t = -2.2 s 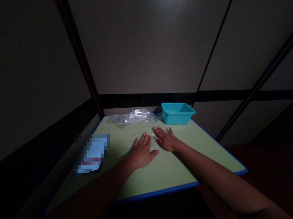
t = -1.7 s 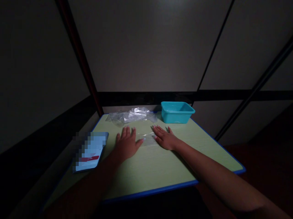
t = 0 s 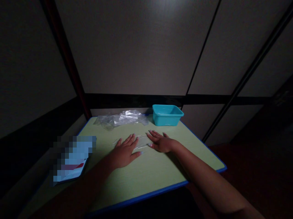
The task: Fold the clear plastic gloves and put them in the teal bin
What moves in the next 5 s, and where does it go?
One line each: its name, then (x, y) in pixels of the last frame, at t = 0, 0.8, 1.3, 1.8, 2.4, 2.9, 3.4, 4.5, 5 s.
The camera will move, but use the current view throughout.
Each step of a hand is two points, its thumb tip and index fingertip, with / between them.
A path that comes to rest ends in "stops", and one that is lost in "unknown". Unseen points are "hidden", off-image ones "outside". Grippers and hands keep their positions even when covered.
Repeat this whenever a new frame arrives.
left hand: (140, 152)/(139, 139) (139, 156)/(144, 146) (142, 153)/(145, 141) (145, 149)/(148, 140) (145, 152)/(150, 143) (145, 151)/(150, 142) (145, 151)/(150, 142) (146, 151)/(149, 138) (122, 124)/(127, 122)
right hand: (148, 145)/(147, 133) (158, 131)/(157, 129) (160, 129)/(163, 127) (158, 130)/(165, 126) (158, 130)/(165, 127) (162, 128)/(161, 128) (157, 130)/(157, 131) (156, 132)/(158, 132) (158, 132)/(158, 133)

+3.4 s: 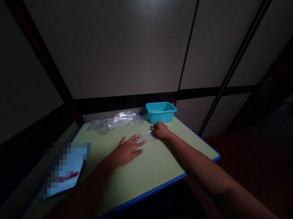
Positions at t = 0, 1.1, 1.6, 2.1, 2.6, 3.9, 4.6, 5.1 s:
left hand: (142, 150)/(146, 142) (142, 150)/(144, 138) (116, 127)/(121, 124) (124, 132)/(127, 128) (139, 151)/(142, 143) (142, 155)/(142, 142) (139, 159)/(142, 144) (141, 160)/(142, 146)
right hand: (153, 128)/(153, 129) (152, 131)/(154, 130) (154, 131)/(154, 131) (154, 131)/(154, 131) (154, 131)/(155, 130) (144, 141)/(139, 131) (160, 136)/(157, 123) (141, 144)/(135, 134)

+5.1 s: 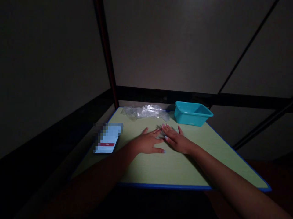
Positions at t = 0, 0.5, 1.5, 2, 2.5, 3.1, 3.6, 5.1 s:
left hand: (164, 153)/(166, 141) (164, 152)/(167, 139) (164, 150)/(164, 136) (162, 152)/(165, 138) (171, 154)/(169, 138) (168, 148)/(161, 134) (160, 143)/(154, 130) (154, 137)/(152, 128)
right hand: (166, 139)/(161, 127) (168, 138)/(166, 128) (170, 135)/(168, 124) (167, 134)/(166, 125) (166, 136)/(165, 126) (166, 137)/(168, 125) (167, 137)/(169, 125) (162, 145)/(159, 132)

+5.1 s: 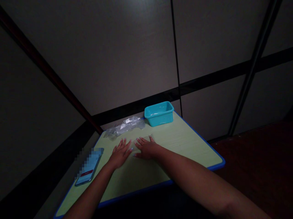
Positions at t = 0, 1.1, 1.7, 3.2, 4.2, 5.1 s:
left hand: (131, 149)/(131, 141) (141, 147)/(140, 137) (140, 149)/(137, 136) unknown
right hand: (133, 156)/(134, 143) (146, 137)/(149, 135) (146, 136)/(151, 136) (143, 132)/(150, 138) (148, 136)/(150, 135) (142, 131)/(145, 126)

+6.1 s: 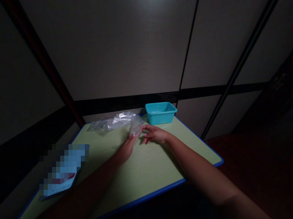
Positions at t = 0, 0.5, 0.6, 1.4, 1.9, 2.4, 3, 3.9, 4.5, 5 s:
clear plastic glove: (136, 128) (136, 131) (136, 131) (134, 139) (134, 140) (132, 142) (132, 142) (133, 144) stops
left hand: (135, 132)/(139, 131) (135, 138)/(139, 134) unknown
right hand: (143, 137)/(140, 130) (141, 141)/(139, 138) (141, 141)/(141, 139) (141, 136)/(143, 138) (138, 142)/(143, 144) (138, 142)/(140, 143) (137, 141)/(142, 142) (138, 143)/(140, 142) (139, 144)/(137, 139) (139, 144)/(136, 139)

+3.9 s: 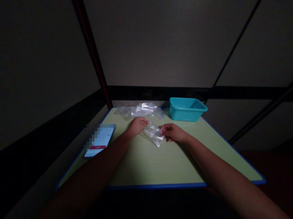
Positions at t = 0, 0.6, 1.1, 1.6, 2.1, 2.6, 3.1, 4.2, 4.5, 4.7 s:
left hand: (150, 121)/(147, 125) (149, 122)/(147, 125) (148, 122)/(147, 123) (147, 126)/(148, 124) (146, 124)/(149, 124) (144, 119)/(146, 117) (160, 139)/(157, 127) (160, 142)/(153, 126) (160, 142)/(153, 126) unknown
right hand: (159, 134)/(161, 133) (160, 135)/(158, 130) (160, 135)/(157, 130) (160, 135)/(156, 131) (159, 137)/(157, 133) (160, 135)/(159, 130) (163, 129)/(159, 122) (164, 137)/(160, 124) (159, 136)/(157, 123) (161, 135)/(158, 124)

